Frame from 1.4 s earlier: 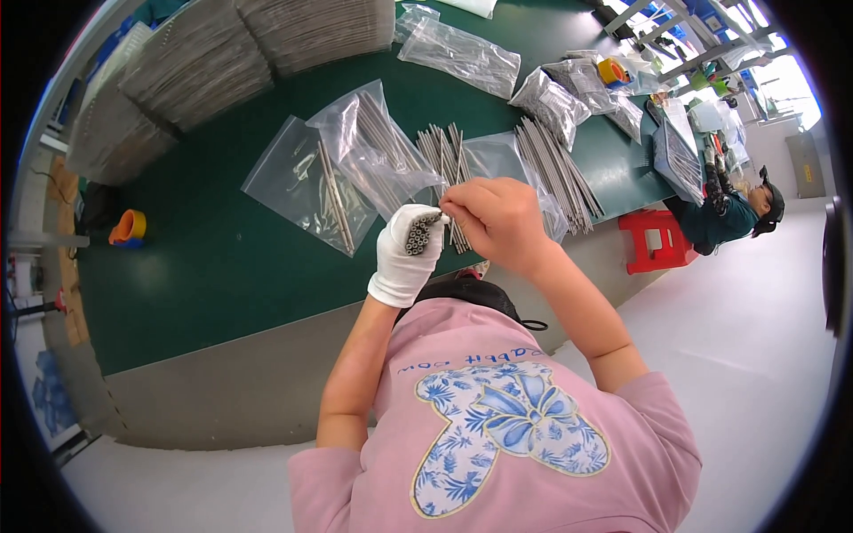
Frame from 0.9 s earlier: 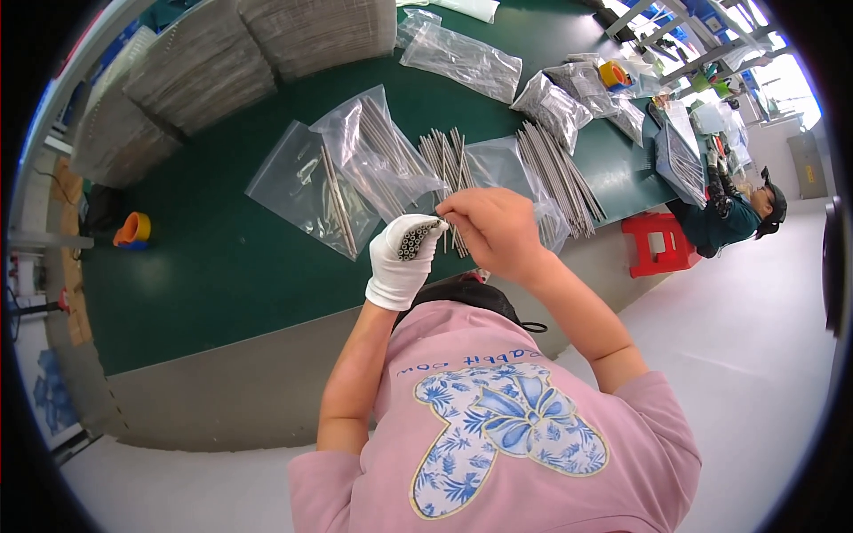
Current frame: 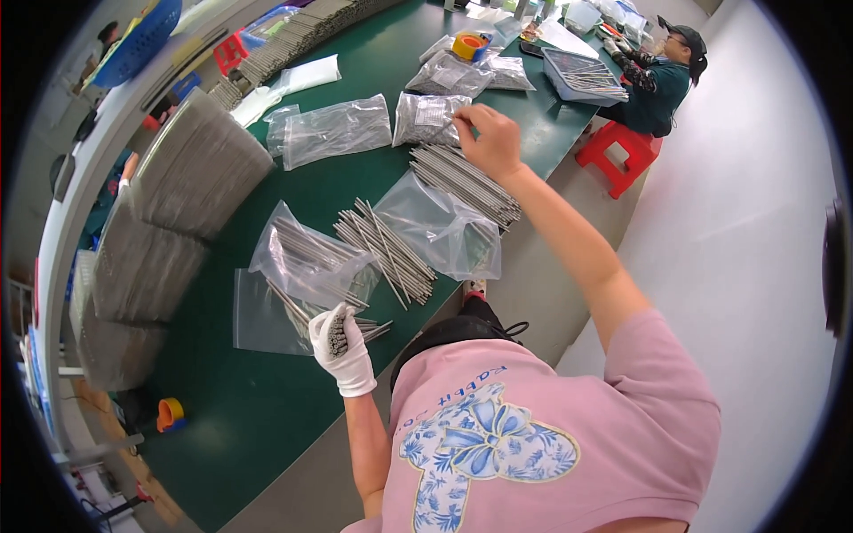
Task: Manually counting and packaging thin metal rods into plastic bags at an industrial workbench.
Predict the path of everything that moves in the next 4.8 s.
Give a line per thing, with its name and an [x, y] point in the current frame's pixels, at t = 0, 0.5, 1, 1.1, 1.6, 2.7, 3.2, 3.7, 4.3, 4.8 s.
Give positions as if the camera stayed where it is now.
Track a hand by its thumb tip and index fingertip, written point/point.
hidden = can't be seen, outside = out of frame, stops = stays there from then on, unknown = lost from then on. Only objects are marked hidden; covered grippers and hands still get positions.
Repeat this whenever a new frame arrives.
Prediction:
thin metal rod: [437, 129] [477, 193] hidden hidden hidden hidden hidden hidden hidden hidden
thin metal rod: hidden hidden [346, 314] [345, 314] [344, 318] [349, 316] [397, 153] [484, 176] hidden hidden
right hand: [461, 122]/[461, 119] [509, 203]/[512, 203] [352, 301]/[348, 302] [350, 304]/[345, 304] [349, 307]/[344, 308] [358, 311]/[352, 305] [429, 122]/[429, 115] [508, 185]/[510, 188] [347, 292]/[341, 288] [334, 315]/[331, 311]

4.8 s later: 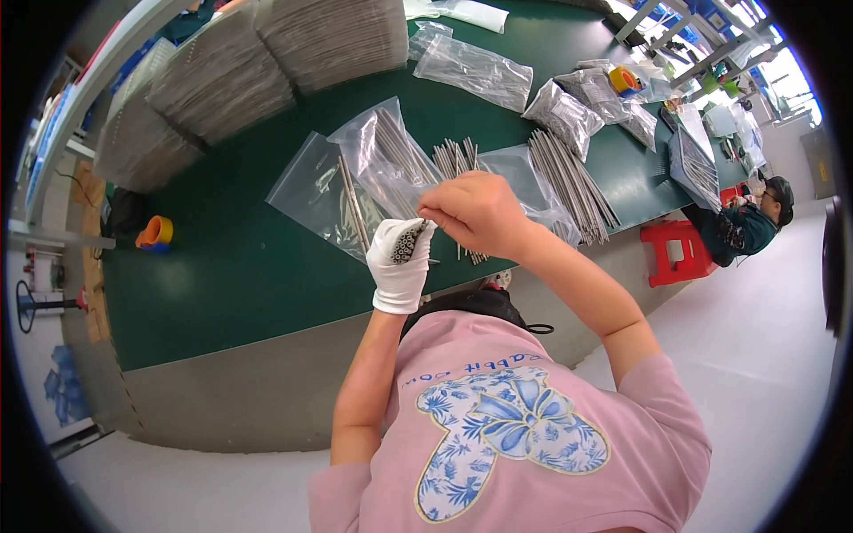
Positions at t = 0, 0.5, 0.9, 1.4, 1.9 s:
bundle of thin metal rods: [407, 244] [405, 247] [394, 249] [379, 241] [384, 235]
thin metal rod: [422, 220] [417, 228] [407, 228] [403, 222] [591, 125]
left hand: [429, 229]/[420, 221] [428, 232]/[418, 223] [414, 233]/[409, 227] [398, 230]/[391, 227] [402, 219]/[396, 210]
right hand: [427, 215]/[428, 210] [425, 225]/[428, 218] [417, 227]/[414, 220] [411, 233]/[415, 224] [622, 131]/[624, 131]

